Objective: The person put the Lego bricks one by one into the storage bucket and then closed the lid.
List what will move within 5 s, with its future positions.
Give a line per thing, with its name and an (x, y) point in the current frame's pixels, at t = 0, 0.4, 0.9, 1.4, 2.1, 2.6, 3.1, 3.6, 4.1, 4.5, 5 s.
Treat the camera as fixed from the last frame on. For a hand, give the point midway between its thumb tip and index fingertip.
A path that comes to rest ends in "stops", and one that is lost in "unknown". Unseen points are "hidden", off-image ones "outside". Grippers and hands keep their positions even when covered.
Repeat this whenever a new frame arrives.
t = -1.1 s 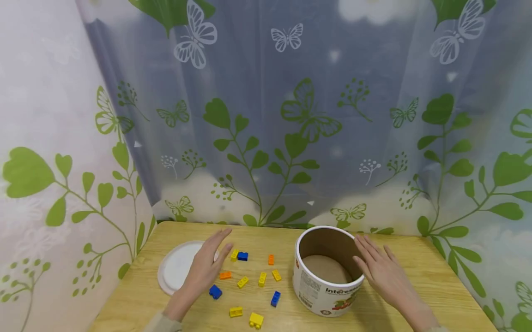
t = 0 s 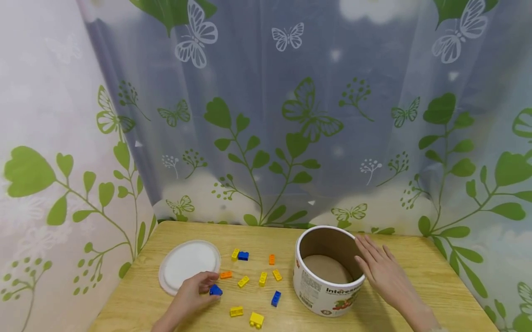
blue Lego brick: (215, 290) (216, 291) (219, 279) (229, 265) (249, 248) (271, 242) (295, 238) (318, 240) (326, 248) (326, 250) (321, 270)
left hand: (223, 281) (224, 287) (226, 274) (235, 259) (254, 244) (274, 237) (296, 236) (318, 237) (326, 246) (326, 246) (324, 235)

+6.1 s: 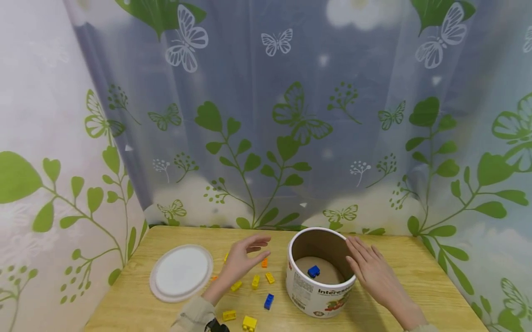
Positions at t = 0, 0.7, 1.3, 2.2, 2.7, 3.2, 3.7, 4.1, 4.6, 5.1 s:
small yellow Lego brick: (237, 286) (237, 286) (236, 284) (241, 275) (251, 264) (267, 254) (288, 248) (303, 247) (311, 244) (312, 244)
left hand: (271, 241) (246, 260) (243, 278) (246, 270) (255, 259) (270, 250) (291, 244) (304, 244) (311, 241) (313, 240)

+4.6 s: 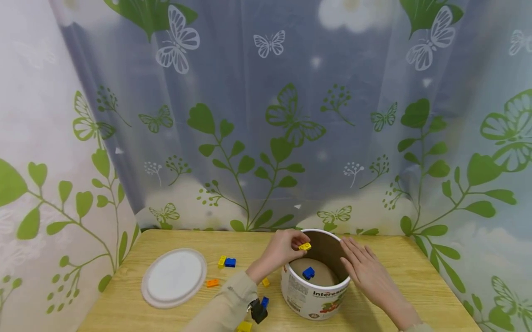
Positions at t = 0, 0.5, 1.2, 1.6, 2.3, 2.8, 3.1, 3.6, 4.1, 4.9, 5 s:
orange Lego brick: (213, 283) (213, 283) (213, 283) (213, 283) (213, 283) (213, 283) (213, 283) (211, 283) (212, 284) (220, 272) (222, 270)
left hand: (306, 243) (307, 242) (304, 235) (293, 234) (258, 237) (237, 249) (228, 260) (221, 274) (220, 279) (228, 267) (230, 265)

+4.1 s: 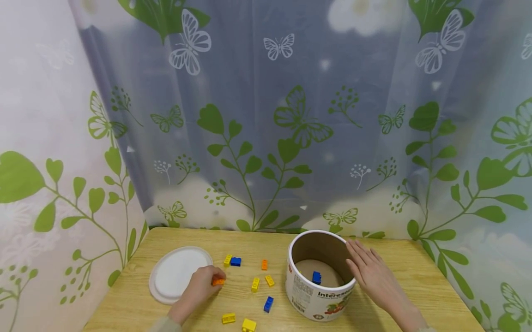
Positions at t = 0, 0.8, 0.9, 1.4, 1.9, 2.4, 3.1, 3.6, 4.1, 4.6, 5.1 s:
orange Lego brick: (219, 281) (227, 270) (229, 268) (244, 257) (265, 251) (287, 247) (315, 251) (324, 257) (327, 285) stops
left hand: (226, 277) (234, 266) (236, 264) (250, 254) (270, 247) (291, 245) (317, 249) (325, 254) (324, 248) (317, 239) (296, 236)

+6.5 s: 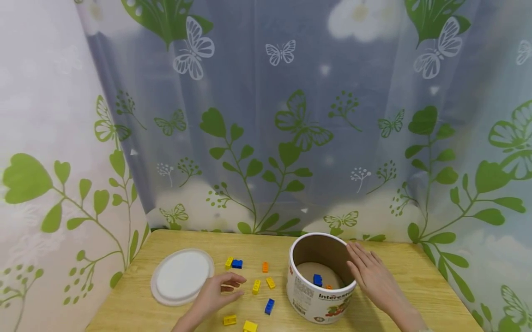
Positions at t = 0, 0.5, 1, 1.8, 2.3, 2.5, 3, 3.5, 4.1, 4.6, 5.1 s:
long yellow Lego brick: (230, 320) (231, 318) (231, 318) (242, 286) (248, 270) (255, 265) (276, 254) (296, 246) (314, 245) (317, 247) (324, 270)
left hand: (247, 281) (237, 307) (236, 312) (248, 281) (254, 267) (260, 261) (279, 251) (298, 244) (315, 242) (317, 244) (317, 240)

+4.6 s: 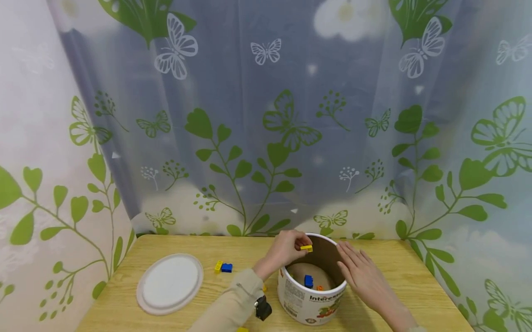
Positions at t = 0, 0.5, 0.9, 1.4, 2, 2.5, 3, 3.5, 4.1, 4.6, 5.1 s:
long yellow Lego brick: (307, 248) (314, 272) stops
wide yellow Lego brick: (244, 330) (244, 330) (244, 330) (244, 330) (244, 330) (244, 330) (244, 330) (244, 330) (241, 331) (238, 318) (239, 294)
left hand: (307, 245) (307, 240) (303, 237) (292, 241) (277, 247) (268, 262) (258, 282) (252, 308) (247, 323) (246, 311) (245, 288)

